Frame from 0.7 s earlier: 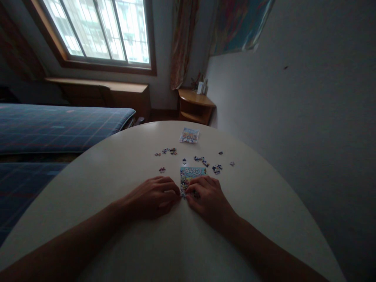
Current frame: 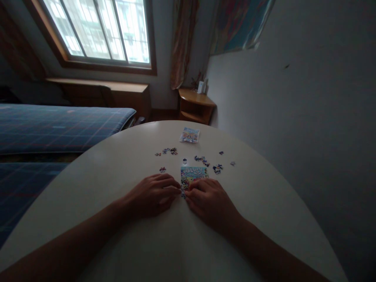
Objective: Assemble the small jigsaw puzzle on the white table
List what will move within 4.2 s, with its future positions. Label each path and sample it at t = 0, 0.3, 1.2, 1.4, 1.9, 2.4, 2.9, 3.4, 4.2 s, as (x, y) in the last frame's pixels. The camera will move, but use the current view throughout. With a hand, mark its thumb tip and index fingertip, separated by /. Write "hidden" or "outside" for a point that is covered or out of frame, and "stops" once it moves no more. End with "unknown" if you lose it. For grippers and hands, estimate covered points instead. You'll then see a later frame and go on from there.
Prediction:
small blue patterned jigsaw piece: (164, 151) (164, 151) (164, 152) (164, 152) (168, 163) (175, 178) (183, 199) stops
left hand: (173, 196)/(181, 196) (171, 201)/(185, 197) (164, 152)/(160, 145) (166, 151)/(163, 150) (172, 170)/(175, 171) (182, 193)/(183, 195) (180, 198)/(180, 200) (182, 202)/(183, 201) (177, 203)/(183, 203)

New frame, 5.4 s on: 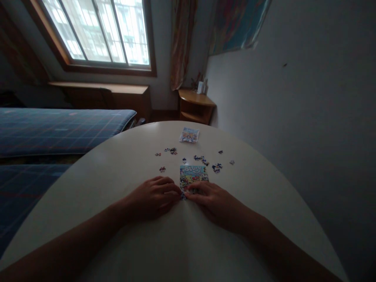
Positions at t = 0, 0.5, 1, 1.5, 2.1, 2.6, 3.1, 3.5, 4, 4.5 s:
right hand: (198, 201)/(183, 197) (200, 201)/(183, 196) (199, 202)/(182, 196) (199, 202)/(183, 196) (199, 202)/(183, 196) (203, 176)/(205, 163) (206, 172)/(204, 164) (217, 185)/(213, 186) (198, 220)/(187, 213) (189, 217)/(188, 211)

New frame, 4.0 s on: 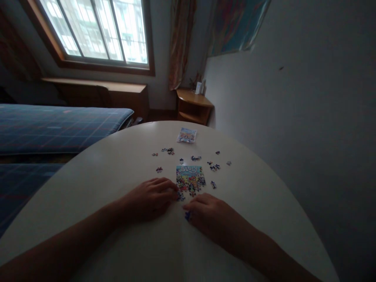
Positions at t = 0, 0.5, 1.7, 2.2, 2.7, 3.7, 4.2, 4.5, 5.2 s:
bright blue jigsaw piece: (187, 215) (185, 212) (180, 203) stops
left hand: (169, 201)/(178, 201) (170, 201)/(178, 201) (169, 201)/(178, 201) (170, 201)/(179, 201) (169, 202)/(180, 202) (167, 200)/(177, 203) (163, 209)/(182, 207) (164, 208)/(180, 207) (166, 204)/(180, 204)
right hand: (194, 220)/(183, 214) (186, 218)/(185, 212) (186, 206)/(183, 203) (187, 205)/(184, 207) (189, 208)/(186, 209) (189, 213)/(184, 209) stops

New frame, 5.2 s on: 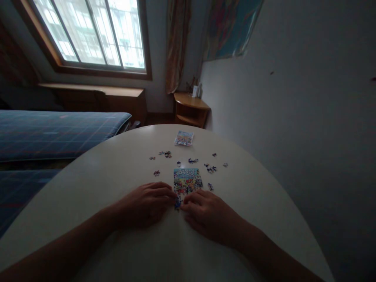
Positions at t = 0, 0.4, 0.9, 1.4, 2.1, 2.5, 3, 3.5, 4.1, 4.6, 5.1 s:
dark multicolored jigsaw piece: (210, 186) (210, 186) (210, 186) (210, 186) (210, 186) (210, 186) (210, 192) (193, 220) (184, 217) (179, 212) (178, 211)
right hand: (187, 216)/(182, 212) (187, 215)/(182, 212) (187, 216)/(182, 212) (187, 216)/(182, 212) (187, 222)/(183, 213) (188, 219)/(184, 213) (214, 197)/(209, 196) (190, 230)/(194, 221) (184, 223)/(182, 218) (177, 217)/(179, 211) (180, 213)/(179, 215)

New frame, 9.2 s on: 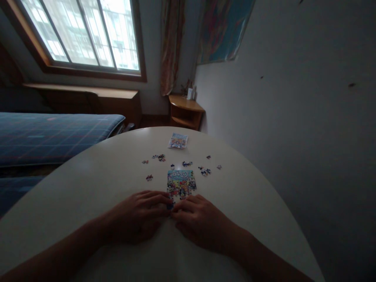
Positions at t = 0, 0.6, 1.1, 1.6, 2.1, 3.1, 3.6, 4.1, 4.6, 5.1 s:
dark blue jigsaw piece: (204, 172) (204, 172) (204, 172) (204, 172) (204, 172) (192, 204) (184, 228) (178, 220) (175, 216) (175, 216)
right hand: (177, 224)/(171, 220) (177, 224)/(171, 220) (178, 224)/(171, 220) (178, 225)/(171, 218) (188, 197)/(182, 187) (206, 190)/(198, 189) (191, 226)/(181, 220) (183, 219)/(182, 216) (183, 215)/(178, 215) (180, 226)/(177, 219)

